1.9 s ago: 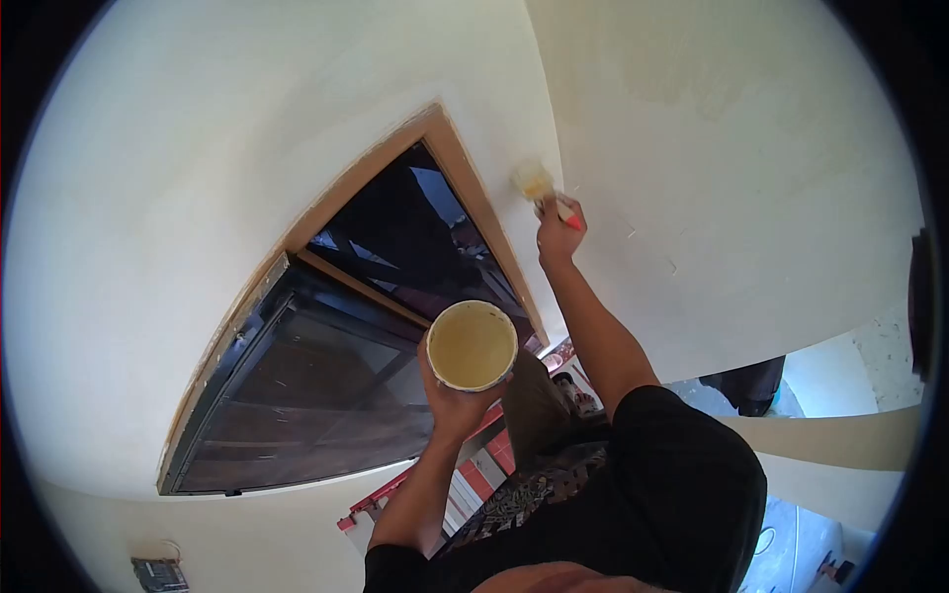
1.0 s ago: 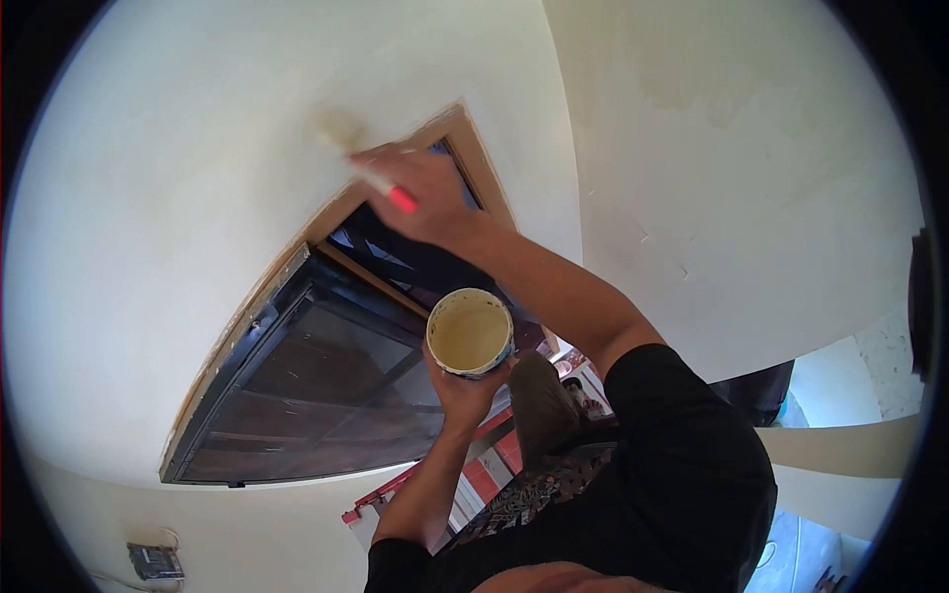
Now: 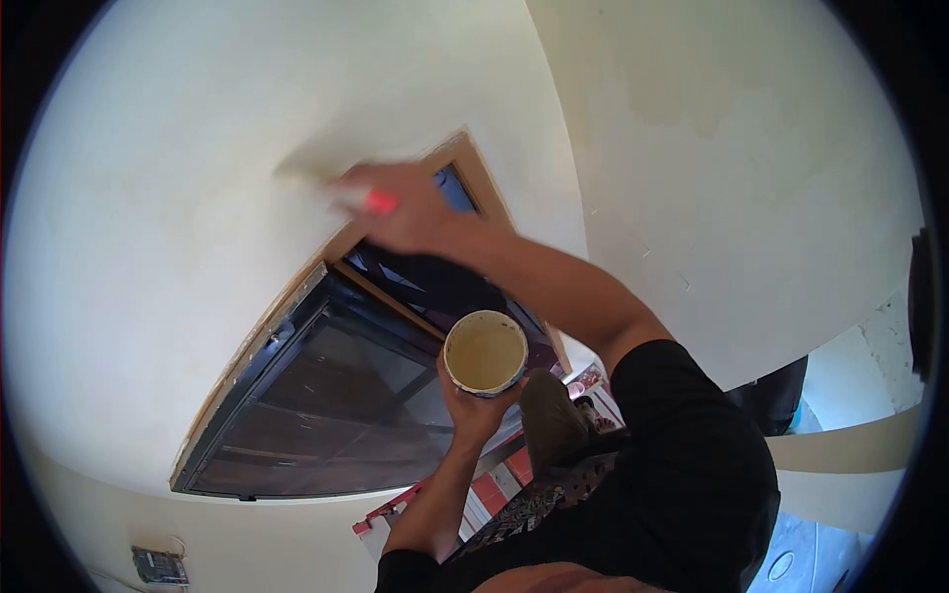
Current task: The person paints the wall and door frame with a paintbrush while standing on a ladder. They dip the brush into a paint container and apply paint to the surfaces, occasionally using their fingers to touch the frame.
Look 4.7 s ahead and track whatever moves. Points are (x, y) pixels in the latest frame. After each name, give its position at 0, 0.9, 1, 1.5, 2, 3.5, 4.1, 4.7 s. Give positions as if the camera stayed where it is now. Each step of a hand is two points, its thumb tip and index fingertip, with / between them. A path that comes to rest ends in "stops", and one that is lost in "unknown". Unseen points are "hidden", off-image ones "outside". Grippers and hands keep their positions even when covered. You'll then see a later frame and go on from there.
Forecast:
paintbrush with red-tipped handle: (335, 188) (346, 117) (482, 25) (239, 224) outside hidden (557, 147) (556, 159)
right hand: (339, 207)/(332, 186) (342, 137)/(350, 114) (471, 32)/(478, 22) (247, 249)/(233, 231) outside outside (565, 145)/(564, 156) (566, 160)/(564, 159)

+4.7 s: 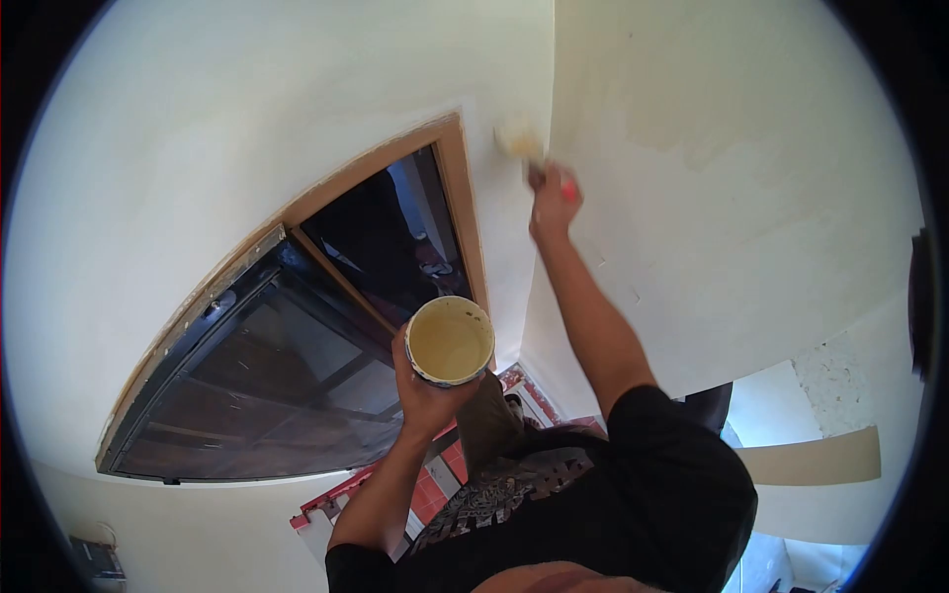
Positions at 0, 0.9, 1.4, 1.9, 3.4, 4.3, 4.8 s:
paintbrush with red-tipped handle: (538, 160) (532, 135) (534, 165) (564, 70) (516, 376) (517, 380) (536, 340)
blue and white paint container: (449, 341) (448, 340) (445, 341) (448, 342) (484, 354) stops
left hand: (483, 375)/(421, 321) (483, 377)/(421, 323) (478, 376)/(418, 324) (478, 375)/(420, 322) (492, 379)/(451, 325) stops
right hand: (548, 163)/(546, 161) (546, 137)/(537, 135) (543, 161)/(541, 173) (578, 75)/(578, 77) (517, 385)/(524, 375) (515, 389)/(526, 376) (569, 322)/(559, 333)

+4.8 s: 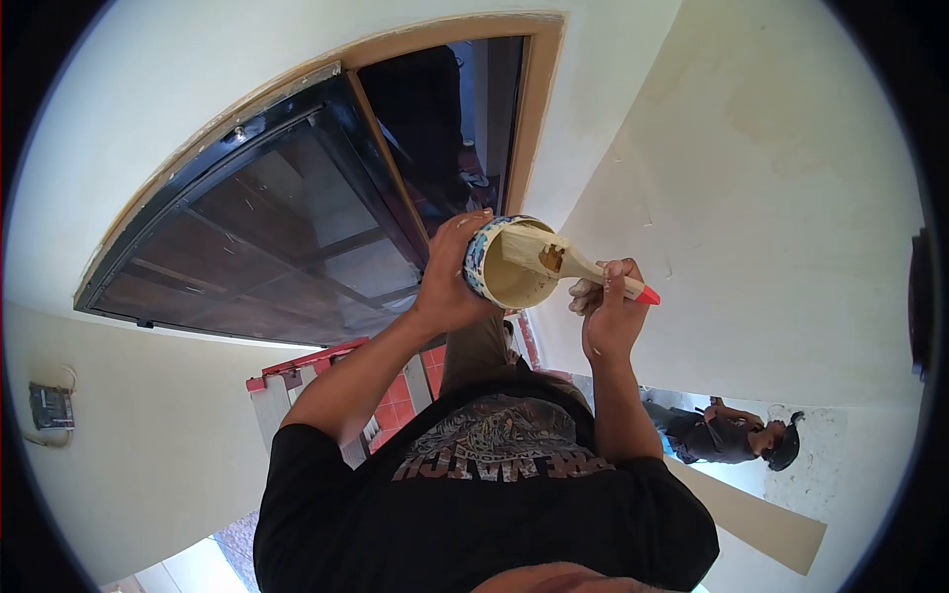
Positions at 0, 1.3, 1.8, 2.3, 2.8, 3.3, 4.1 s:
paintbrush with red-tipped handle: (572, 265) (559, 275) (552, 277) (566, 283) (566, 285) (569, 272) (571, 263)
right hand: (613, 260)/(598, 268) (566, 262)/(559, 260) (545, 292)/(557, 274) (569, 278)/(582, 288) (559, 292)/(567, 274) (568, 284)/(582, 280) (598, 276)/(599, 269)

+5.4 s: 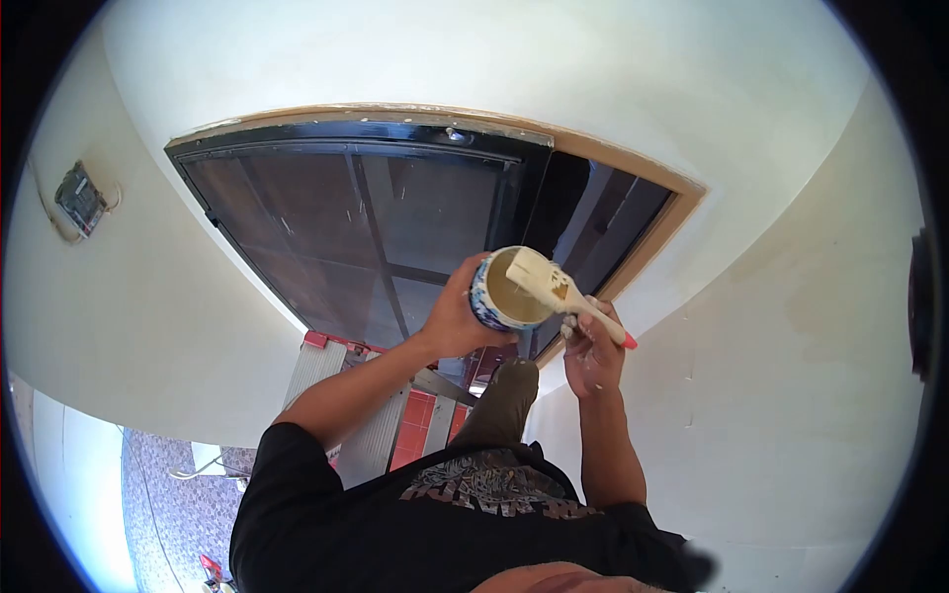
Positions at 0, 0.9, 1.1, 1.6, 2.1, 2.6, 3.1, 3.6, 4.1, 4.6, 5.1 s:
paintbrush with red-tipped handle: (571, 298) (537, 99) (591, 85) (681, 131) (452, 52) (724, 155) (593, 107) (684, 157) (506, 82) (728, 183) (508, 104)
blue and white paint container: (512, 291) (479, 268) stops
left hand: (511, 337)/(495, 256) (483, 315)/(463, 245) stops
right hand: (590, 312)/(589, 301) (535, 102)/(558, 106) (585, 85)/(602, 92) (676, 126)/(684, 132) (442, 50)/(454, 50) (722, 145)/(727, 160) (585, 106)/(597, 109) (675, 157)/(686, 159) (498, 88)/(512, 85) (724, 180)/(733, 183) (492, 101)/(508, 101)

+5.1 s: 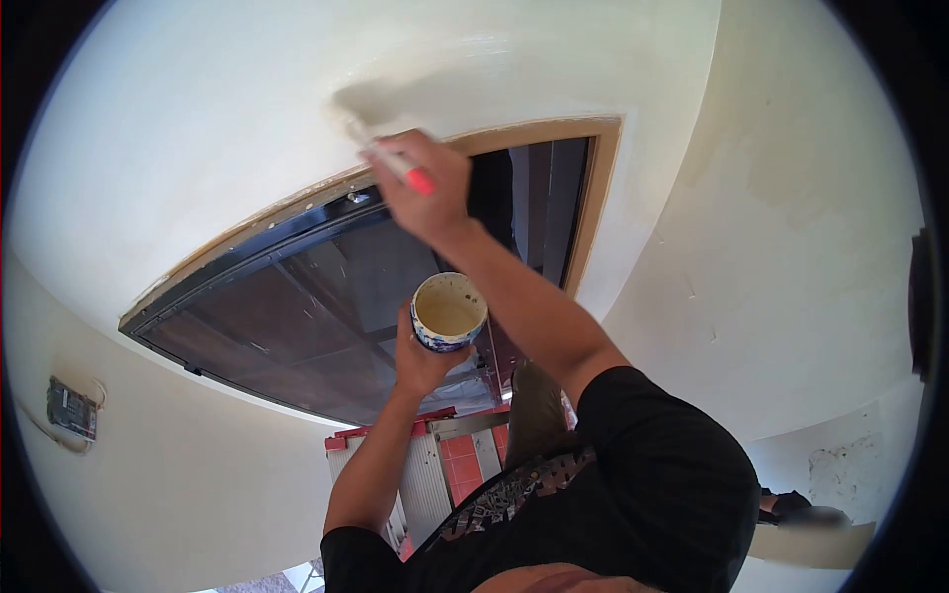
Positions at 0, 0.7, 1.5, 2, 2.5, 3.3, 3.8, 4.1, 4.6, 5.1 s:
paintbrush with red-tipped handle: (383, 151) (546, 132) (677, 135) (477, 138) (666, 150) (654, 148) (569, 146) (574, 130) (669, 133) (604, 139)
right hand: (366, 156)/(380, 148) (535, 132)/(548, 132) (668, 134)/(674, 137) (473, 144)/(493, 140) (659, 141)/(667, 160) (639, 136)/(650, 157) (559, 140)/(579, 154) (568, 138)/(584, 138) (660, 134)/(668, 137) (597, 137)/(610, 149)

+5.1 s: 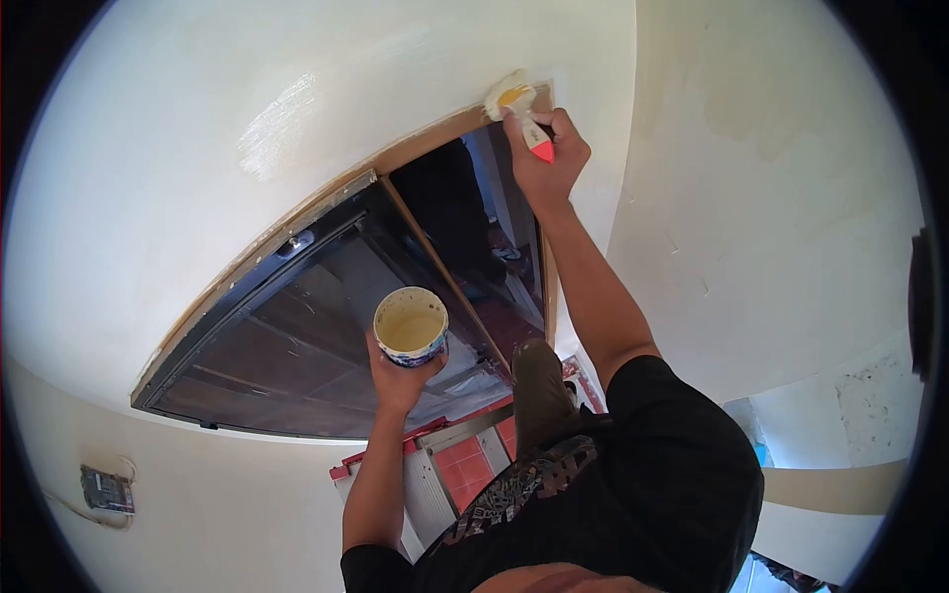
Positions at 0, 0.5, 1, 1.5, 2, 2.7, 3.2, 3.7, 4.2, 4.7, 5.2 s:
paintbrush with red-tipped handle: (522, 114) (511, 116) (541, 103) (577, 100) (581, 109) (583, 100) (545, 102) (628, 88) (480, 127) (615, 79) (371, 164)
right hand: (514, 114)/(532, 122) (500, 115)/(519, 125) (530, 100)/(549, 111) (561, 95)/(578, 110) (557, 100)/(577, 119) (567, 90)/(584, 108) (530, 106)/(549, 110) (616, 87)/(627, 90) (477, 133)/(491, 124) (608, 79)/(619, 76) (362, 172)/(378, 156)

